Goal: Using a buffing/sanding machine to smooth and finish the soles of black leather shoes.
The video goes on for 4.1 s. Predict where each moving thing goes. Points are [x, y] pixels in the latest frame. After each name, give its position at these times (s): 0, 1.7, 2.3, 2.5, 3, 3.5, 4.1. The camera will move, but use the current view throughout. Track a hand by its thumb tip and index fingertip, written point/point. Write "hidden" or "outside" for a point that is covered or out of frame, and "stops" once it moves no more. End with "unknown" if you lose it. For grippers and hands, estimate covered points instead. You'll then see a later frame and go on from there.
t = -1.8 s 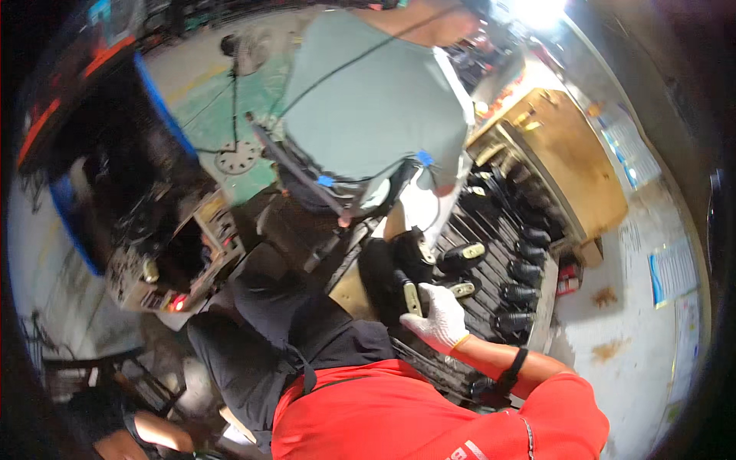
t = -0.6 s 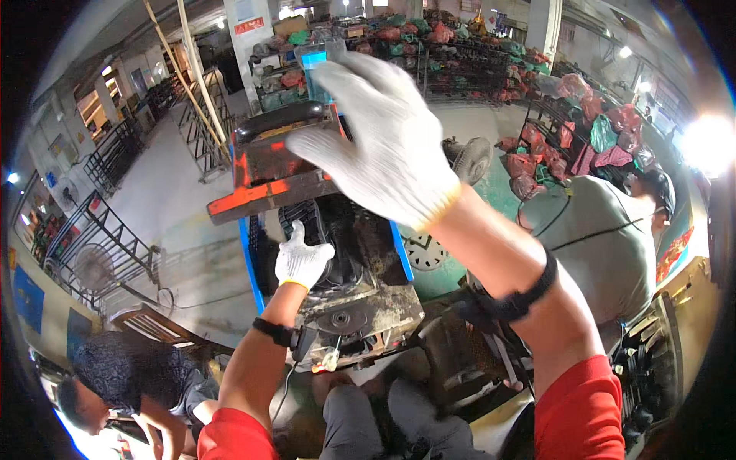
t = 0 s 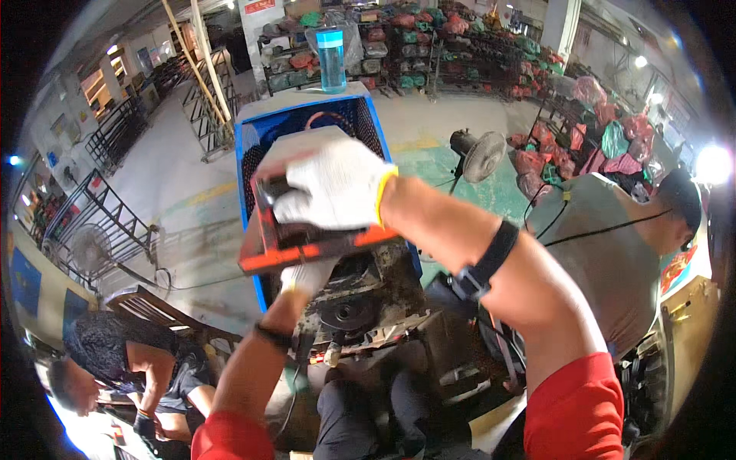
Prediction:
orange machine lid with black handle: [313, 207] [365, 248] [365, 248] [365, 248] [365, 248] [365, 248] [363, 224]
black locking lever with pale grip: [335, 347] [335, 347] [335, 347] [335, 347] [335, 347] [335, 347] [378, 329]
black leather shoe on a last: hidden outside outside outside [492, 455] stops
left hand: [360, 251]/[352, 234] [327, 401]/[327, 393] [356, 402]/[355, 394] [341, 397]/[343, 391] [342, 406]/[342, 397] [403, 396]/[406, 385] [397, 328]/[392, 345]
right hand: [314, 202]/[311, 178] outside outside outside outside [457, 406]/[468, 387] [359, 290]/[376, 278]

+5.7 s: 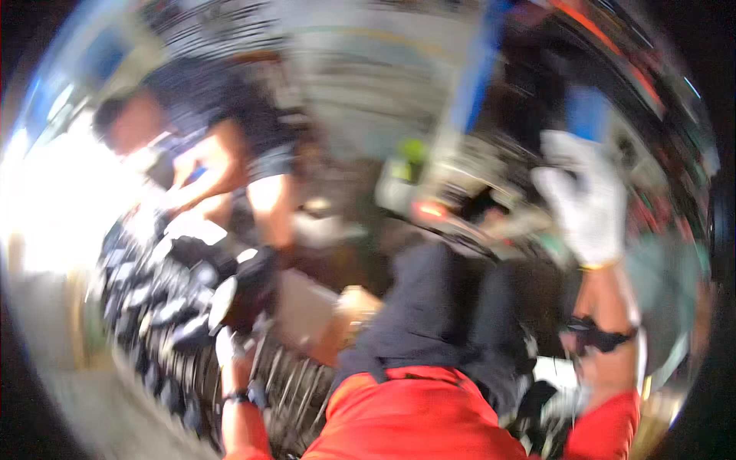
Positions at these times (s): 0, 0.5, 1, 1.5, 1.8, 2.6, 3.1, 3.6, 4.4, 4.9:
orange machine lid with black handle: [598, 40] [598, 40] [598, 40] [598, 40] [598, 40] [531, 68] [508, 91] [511, 85] stops
black locking lever with pale grip: hidden hidden hidden [465, 181] [465, 181] [486, 176] [512, 191] [528, 180] stops
black leather shoe on a last: [517, 379] [517, 379] [517, 373] [552, 182] [495, 91] hidden hidden hidden hidden hidden
black leather shoe on a last: hidden [534, 427] [534, 427] hidden hidden hidden hidden hidden [495, 433] [529, 399]
left hand: [247, 341]/[236, 325] [380, 242]/[376, 238] [496, 336]/[502, 319] [557, 217]/[542, 167] [514, 87]/[485, 64] [487, 184]/[471, 170] [518, 203]/[513, 208] [434, 254]/[437, 235] [434, 214]/[434, 210] [466, 211]/[468, 200]
right hand: [543, 173]/[551, 140] [499, 425]/[514, 437] [519, 391]/[521, 396] [572, 222]/[565, 222] [619, 22]/[629, 20] [526, 81]/[535, 76] [489, 144]/[508, 140] [518, 301]/[535, 284] [496, 434]/[493, 435] [503, 423]/[515, 422]

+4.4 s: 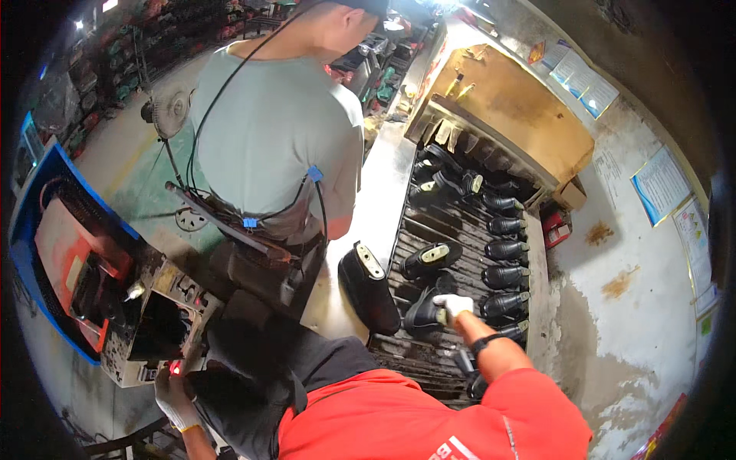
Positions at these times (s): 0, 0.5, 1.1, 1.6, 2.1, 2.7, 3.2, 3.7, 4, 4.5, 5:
black locking lever with pale grip: [133, 293] [133, 293] [133, 293] [164, 284] [159, 309] [139, 291] [158, 278] [150, 283] [146, 280] [150, 280] [130, 336]
black leather shoe on a last: [428, 308] [356, 328] hidden hidden hidden [306, 310] hidden hidden hidden hidden hidden
left hand: [172, 373]/[171, 369] [162, 358]/[156, 347] [190, 340]/[188, 335] [174, 269]/[172, 261] [183, 287]/[179, 279] [151, 276]/[151, 266] [164, 272]/[161, 261] [161, 275]/[162, 268] [160, 278]/[162, 275] [150, 269]/[155, 251] [150, 313]/[159, 319]
right hand: [434, 297]/[434, 299] [393, 339]/[401, 318] [192, 300]/[181, 276] [97, 311]/[98, 295] [97, 322]/[99, 304] [92, 307]/[98, 285] [94, 316]/[98, 296] [93, 318]/[97, 297] [93, 322]/[96, 299] [95, 313]/[98, 290] [92, 310]/[98, 287]

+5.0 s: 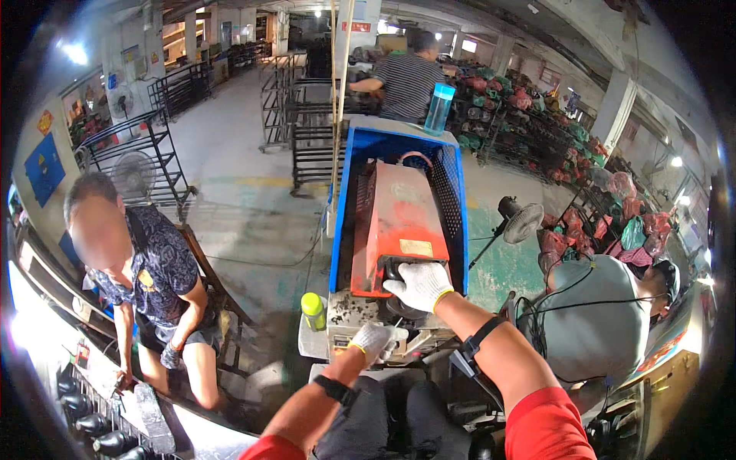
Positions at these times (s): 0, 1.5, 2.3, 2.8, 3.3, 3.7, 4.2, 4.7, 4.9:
orange machine lid with black handle: [405, 232] [405, 232] [405, 232] [405, 232] [410, 168] [415, 206] [406, 245] [397, 236] [397, 236]
black locking lever with pale grip: [391, 329] hidden [395, 332] [395, 332] [395, 332] [395, 332] [409, 337] [438, 318] [438, 318]
black leather shoe on a last: hidden hidden outside [447, 305] [401, 238] [407, 255] hidden hidden hidden
left hand: [408, 333]/[407, 342] [244, 455]/[242, 446] [406, 420]/[405, 411] [443, 339]/[410, 294] [411, 243]/[389, 213] [398, 292]/[382, 271] [417, 357]/[407, 351] [438, 365]/[436, 371] [377, 404]/[372, 403]
right hand: [394, 284]/[411, 280] [388, 370]/[390, 356] outside [474, 343]/[464, 339] [436, 133]/[447, 118] [419, 184]/[422, 179] [397, 297]/[415, 290] [435, 329]/[446, 310] [464, 439]/[471, 429]

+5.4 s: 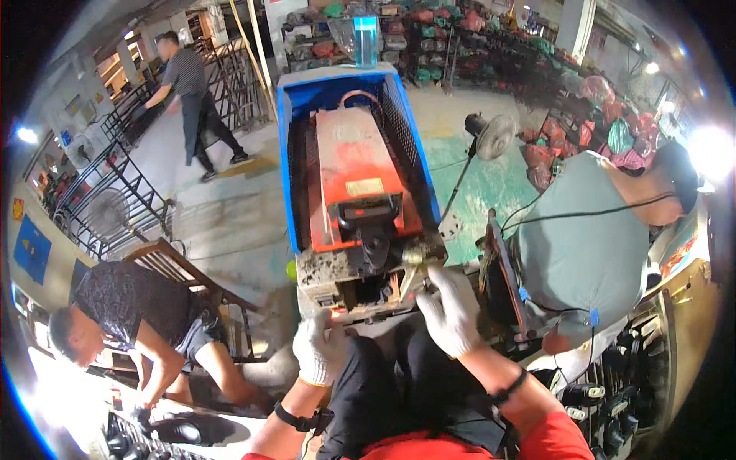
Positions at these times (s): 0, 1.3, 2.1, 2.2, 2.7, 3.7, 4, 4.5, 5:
black locking lever with pale grip: [408, 253] [408, 253] [408, 253] [408, 253] [408, 253] [408, 253] [397, 269] [402, 255] [368, 264]
black leather shoe on a last: hidden hidden [531, 441] [531, 441] [513, 452] [490, 385] [498, 382] [515, 375] hidden
left hand: [339, 323]/[332, 311] [303, 368]/[297, 361] [321, 339]/[319, 330] [342, 326]/[341, 317] [364, 328]/[362, 319] [368, 337]/[365, 326] [412, 271]/[416, 265] [414, 253]/[414, 246] [385, 265]/[386, 279]
right hand: [426, 296]/[439, 273] [340, 171]/[352, 143] [471, 425]/[477, 421] outside [525, 449]/[521, 453] [482, 398]/[497, 386] [370, 226]/[373, 206] [347, 227]/[364, 218] [354, 218]/[371, 211]

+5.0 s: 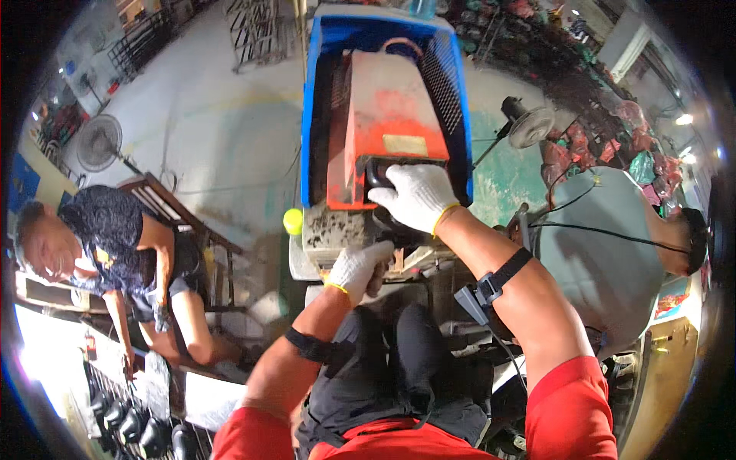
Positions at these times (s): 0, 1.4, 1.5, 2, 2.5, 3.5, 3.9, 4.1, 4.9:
black locking lever with pale grip: [382, 251] hidden hidden [397, 246] stops
black leather shoe on a last: hidden hidden hidden [480, 384] [513, 377] [390, 127] [422, 131] stops
black leather shoe on a last: [505, 399] [505, 399] [505, 399] [505, 399] [505, 399] [505, 399] [503, 396] [519, 417] [234, 398]
left hand: [397, 251]/[394, 267] [222, 400]/[231, 391] [288, 371]/[301, 367] [328, 368]/[328, 358] [464, 376]/[461, 327] [363, 106]/[347, 98] [406, 308]/[409, 289] [455, 380]/[455, 347] [259, 427]/[232, 419]
right hand: [375, 192]/[394, 186] [370, 312]/[367, 283] [392, 341]/[394, 315] [465, 405]/[484, 395] [529, 366]/[533, 342] [484, 402]/[496, 394] [515, 392]/[526, 391] [524, 420]/[533, 401] [265, 437]/[233, 426]

